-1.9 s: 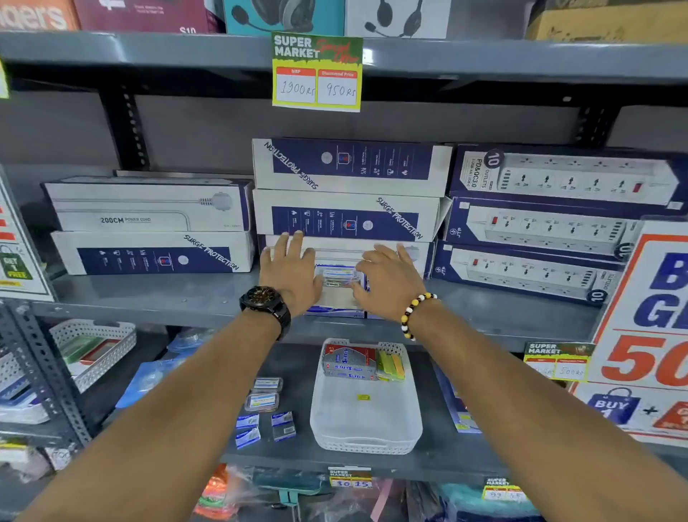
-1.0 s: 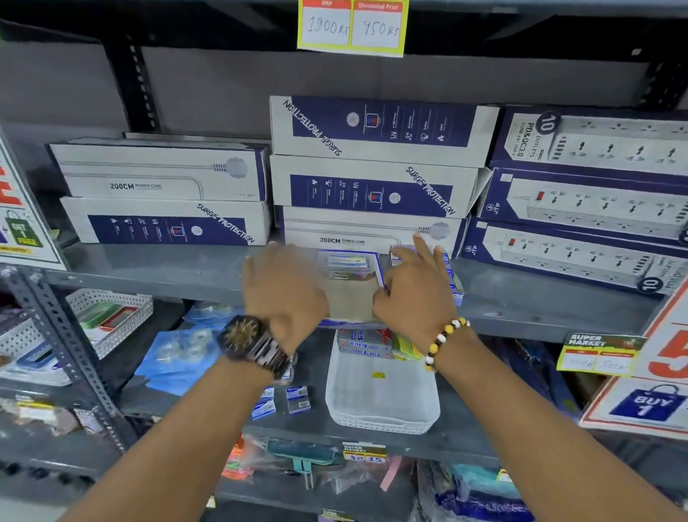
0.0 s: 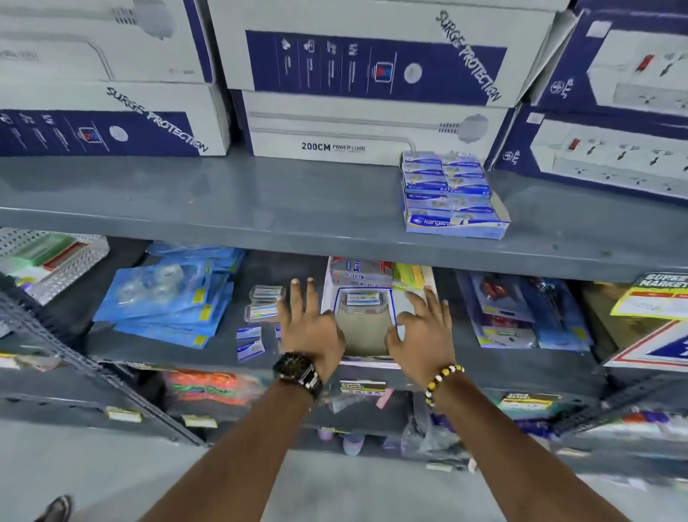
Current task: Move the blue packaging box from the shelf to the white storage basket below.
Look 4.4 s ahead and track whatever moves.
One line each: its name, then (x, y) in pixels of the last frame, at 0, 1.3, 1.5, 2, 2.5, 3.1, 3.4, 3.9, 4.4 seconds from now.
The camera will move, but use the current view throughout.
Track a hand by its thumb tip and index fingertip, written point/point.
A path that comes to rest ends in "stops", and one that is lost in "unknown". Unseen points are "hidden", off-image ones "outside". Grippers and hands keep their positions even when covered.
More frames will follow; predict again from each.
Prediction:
blue display box of staple packs: (451, 196) (451, 196) (451, 196) (454, 192) (462, 230) (458, 380) (426, 357) (411, 316) (404, 326)
left hand: (333, 329)/(326, 323) (417, 337)/(391, 280) (433, 222)/(397, 170) (407, 182)/(390, 195) (412, 224)/(406, 250) (403, 397)/(394, 403) (383, 373)/(377, 374) (388, 329)/(379, 327) (382, 333)/(378, 332)
right hand: (395, 333)/(398, 330) (435, 338)/(445, 296) (500, 240)/(514, 200) (503, 195)/(514, 221) (513, 243)/(522, 273) (519, 405)/(512, 422) (466, 375)/(464, 384) (441, 327)/(439, 329) (428, 336)/(425, 325)

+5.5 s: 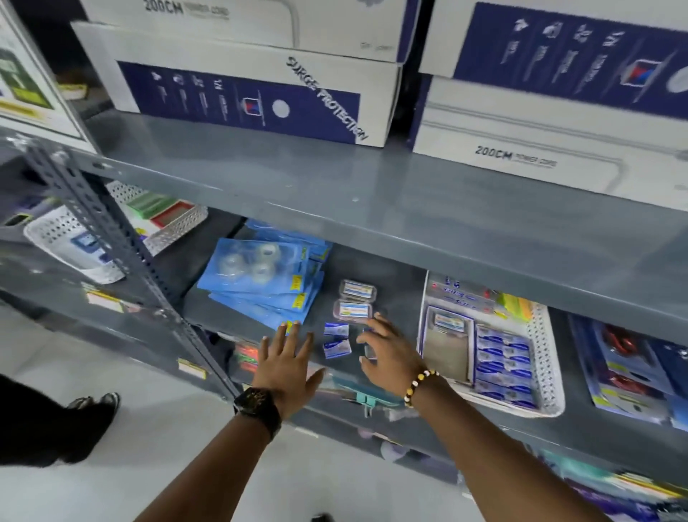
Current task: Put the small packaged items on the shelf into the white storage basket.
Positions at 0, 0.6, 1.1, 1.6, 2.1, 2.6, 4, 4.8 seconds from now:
small blue staple pack: (337, 349) (335, 345) (471, 344) (491, 353) hidden hidden hidden hidden
small grey and blue staple pack: (377, 352) (377, 352) (377, 352) (377, 352) (377, 352) (377, 351) (503, 376) hidden
left hand: (322, 370)/(310, 331) (315, 382)/(306, 348) (350, 387)/(344, 355) (349, 386)/(344, 353) (348, 386)/(345, 349) (350, 385)/(344, 348) (349, 377)/(343, 346) (350, 372)/(344, 348)
right hand: (363, 358)/(359, 340) (341, 347)/(337, 335) (477, 358)/(478, 340) (492, 385)/(486, 362) (404, 344)/(402, 330) (383, 362)/(378, 342) (493, 396)/(493, 374) (379, 341)/(378, 321)

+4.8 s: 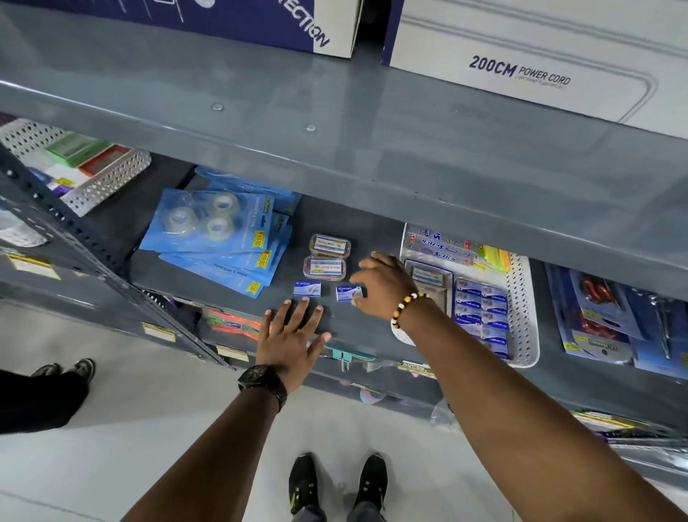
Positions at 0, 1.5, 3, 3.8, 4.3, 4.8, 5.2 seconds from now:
small blue staple pack: (349, 293) (495, 323) hidden hidden hidden hidden hidden
small blue staple pack: (307, 288) (307, 288) (322, 274) (504, 330) (498, 326) hidden hidden
left hand: (324, 333)/(316, 308) (323, 334)/(320, 310) (303, 335)/(297, 306) (343, 319)/(332, 290) stops
right hand: (354, 300)/(352, 278) (495, 344)/(496, 324) (329, 284)/(330, 268) (510, 347)/(509, 326) (490, 337)/(491, 309) (369, 279)/(372, 255) (341, 283)/(336, 256)

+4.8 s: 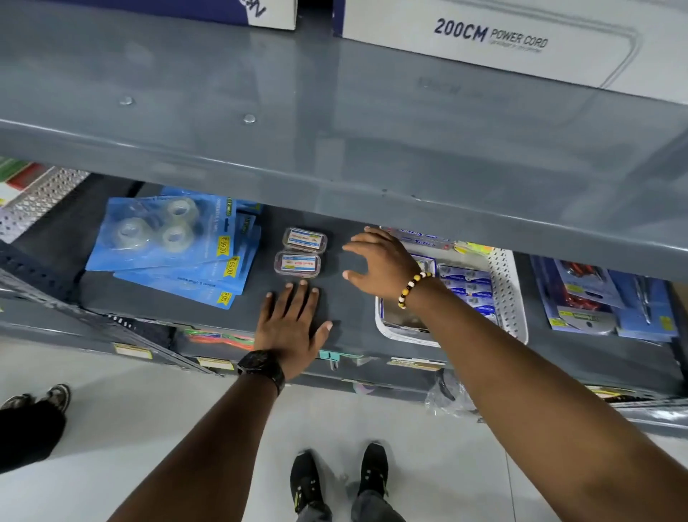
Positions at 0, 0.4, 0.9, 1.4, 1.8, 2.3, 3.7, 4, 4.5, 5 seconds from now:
clear plastic case with label: (298, 264) (297, 264) (296, 260) (322, 248) (397, 264) (412, 292) (405, 288) stops
clear plastic case with label: (305, 240) (305, 240) (305, 240) (305, 240) (305, 240) (305, 240) (322, 219) (393, 255) (411, 309) (404, 309)
right hand: (347, 277)/(348, 250) (318, 284)/(309, 255) (323, 270)/(314, 252) (341, 262)/(338, 235) (406, 286)/(406, 254) (426, 312)/(421, 282) (327, 239)/(325, 212) (400, 279)/(398, 245) (416, 327)/(411, 296) (437, 321)/(438, 287)

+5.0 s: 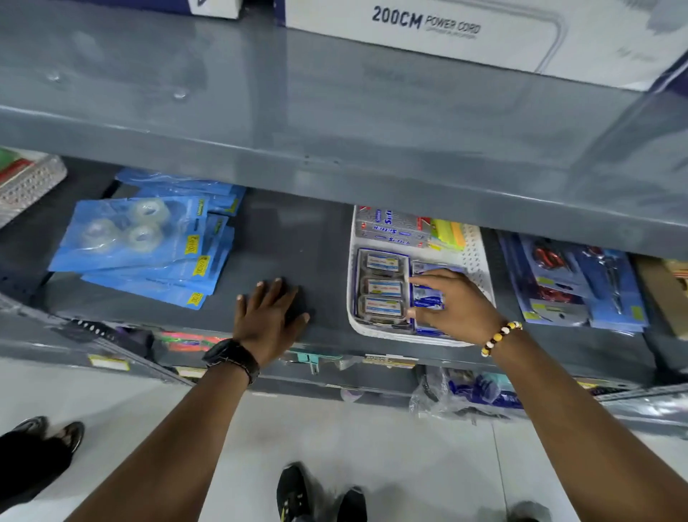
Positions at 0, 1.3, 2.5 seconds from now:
left hand: (305, 313)/(293, 287) (376, 306)/(383, 292) (385, 319)/(400, 274)
right hand: (409, 315)/(410, 281) (436, 299)/(428, 276) (442, 333)/(423, 290)

